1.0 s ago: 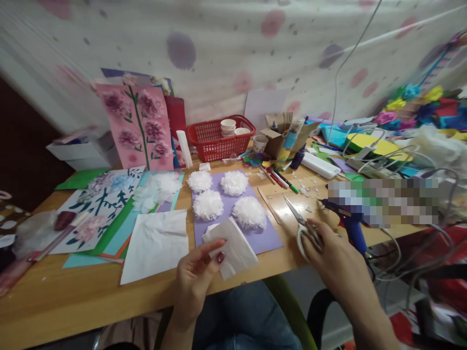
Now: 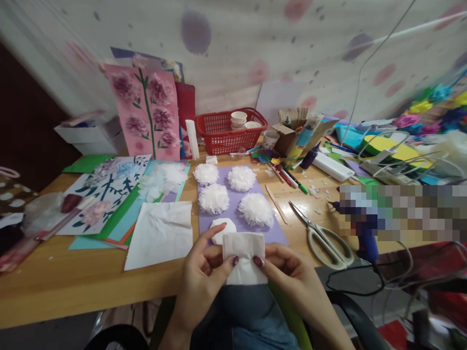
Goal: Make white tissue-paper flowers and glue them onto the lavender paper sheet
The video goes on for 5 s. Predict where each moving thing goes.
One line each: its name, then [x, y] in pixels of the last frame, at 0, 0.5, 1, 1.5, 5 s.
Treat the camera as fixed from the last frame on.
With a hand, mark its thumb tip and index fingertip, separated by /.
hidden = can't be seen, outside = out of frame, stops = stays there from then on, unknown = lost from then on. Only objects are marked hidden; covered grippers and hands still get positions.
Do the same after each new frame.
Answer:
small folded white tissue: [244, 258] [245, 268] [244, 248] [249, 258] [230, 258]
left hand: [239, 256]/[227, 229] [228, 250]/[220, 226] [233, 247]/[229, 231] [232, 246]/[230, 244] [227, 255]/[230, 243]
right hand: [255, 266]/[252, 261] [260, 262]/[258, 265] [264, 264]/[253, 259] [258, 278]/[251, 263] unknown

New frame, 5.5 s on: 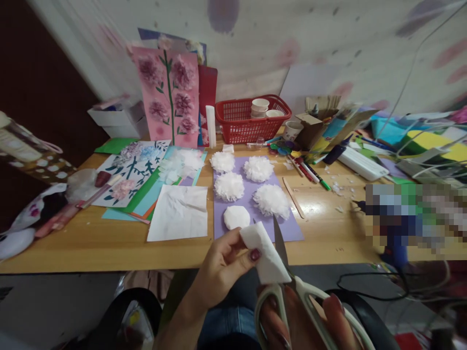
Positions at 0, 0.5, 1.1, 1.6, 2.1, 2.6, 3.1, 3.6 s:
scissors with pale handles: [296, 290] [319, 265] [337, 227] stops
small folded white tissue: [266, 253] [262, 241] [264, 238] [266, 254] [266, 241] [263, 235] [271, 248] [268, 244]
left hand: [265, 248]/[265, 243] [260, 240]/[258, 238] [262, 241]/[262, 240] [259, 245]/[261, 242] [261, 240]/[259, 238] [261, 238]/[266, 230] [261, 246]/[274, 233] [266, 245]/[268, 239]
right hand: [333, 295]/[277, 340] [308, 262]/[308, 258] [319, 228]/[313, 229] [271, 254]/[271, 246] [280, 251]/[273, 247] [275, 253]/[268, 253] [276, 254]/[274, 250] [306, 242]/[296, 238]

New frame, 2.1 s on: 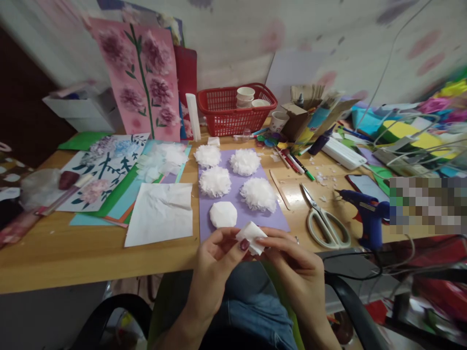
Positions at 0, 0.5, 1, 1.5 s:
small folded white tissue: [252, 237] [249, 232] [256, 245] [253, 241]
left hand: [246, 238]/[244, 235] [246, 235]/[251, 226] [246, 243]/[259, 229] [251, 243]/[253, 236]
right hand: [266, 246]/[258, 244] [261, 248]/[253, 250] [262, 251]/[259, 247] [291, 236]/[281, 232]

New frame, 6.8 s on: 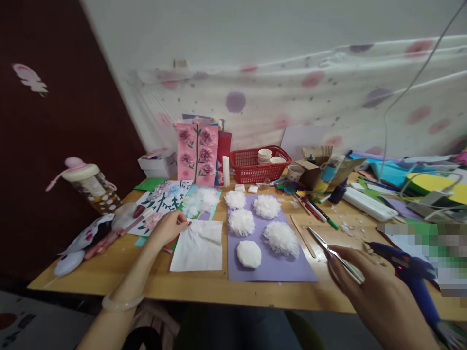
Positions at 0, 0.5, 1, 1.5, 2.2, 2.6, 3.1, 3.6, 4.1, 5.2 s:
large white tissue sheet: [198, 245] [197, 241] [234, 275] [234, 257] [237, 262] [243, 259] [258, 291] [252, 272] [265, 255] [271, 269]
left hand: [190, 223]/[186, 226] [186, 219]/[178, 217] [215, 240]/[201, 229] [217, 235]/[205, 227] [217, 238]/[211, 238] [214, 232]/[219, 235] [232, 255]/[237, 258] [231, 243]/[241, 237] [242, 255]/[224, 244] [255, 262]/[250, 270]

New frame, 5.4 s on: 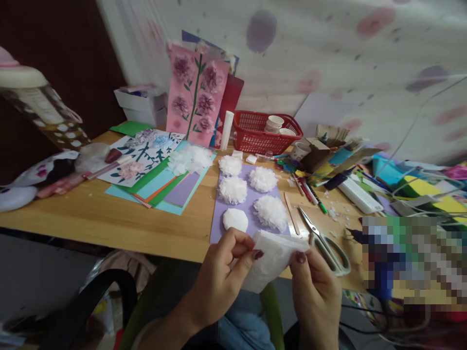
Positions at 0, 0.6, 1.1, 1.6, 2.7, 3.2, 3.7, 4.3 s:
large white tissue sheet: [273, 258] [271, 253] [269, 257] [267, 261] [263, 266] [275, 260] stops
left hand: [258, 250]/[252, 253] [264, 233]/[252, 235] [264, 232]/[253, 242] [262, 233]/[259, 226] [249, 235]/[250, 252] [265, 267]/[250, 264] [259, 266]/[251, 270] [266, 270]/[246, 249]
right hand: [292, 251]/[280, 247] [288, 252]/[286, 254] [292, 251]/[281, 254] [289, 252]/[280, 261] [284, 243]/[273, 244] [288, 241]/[284, 255] [291, 245]/[287, 259] [301, 243]/[285, 250]

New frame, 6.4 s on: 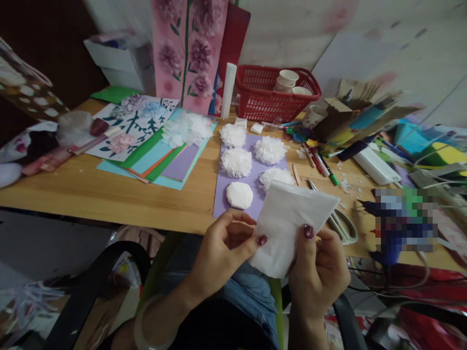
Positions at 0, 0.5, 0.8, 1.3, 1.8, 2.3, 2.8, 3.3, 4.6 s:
large white tissue sheet: [287, 227] [284, 227] [281, 226] [280, 228] [280, 231] [281, 231] [282, 232] [279, 231] [275, 223]
left hand: [266, 238]/[252, 227] [264, 231]/[254, 234] [251, 217]/[247, 225] [255, 220]/[246, 226] [264, 230]/[253, 231] [265, 232]/[254, 228] [270, 237]/[254, 226] [260, 228]/[246, 227] [271, 253]/[248, 221]
right hand: [302, 228]/[295, 236] [296, 228]/[289, 234] [296, 227]/[290, 232] [296, 229]/[291, 233] [294, 230]/[289, 233] [296, 232]/[291, 236] [299, 233]/[292, 239] [292, 230]/[289, 232] [287, 223]/[279, 224]

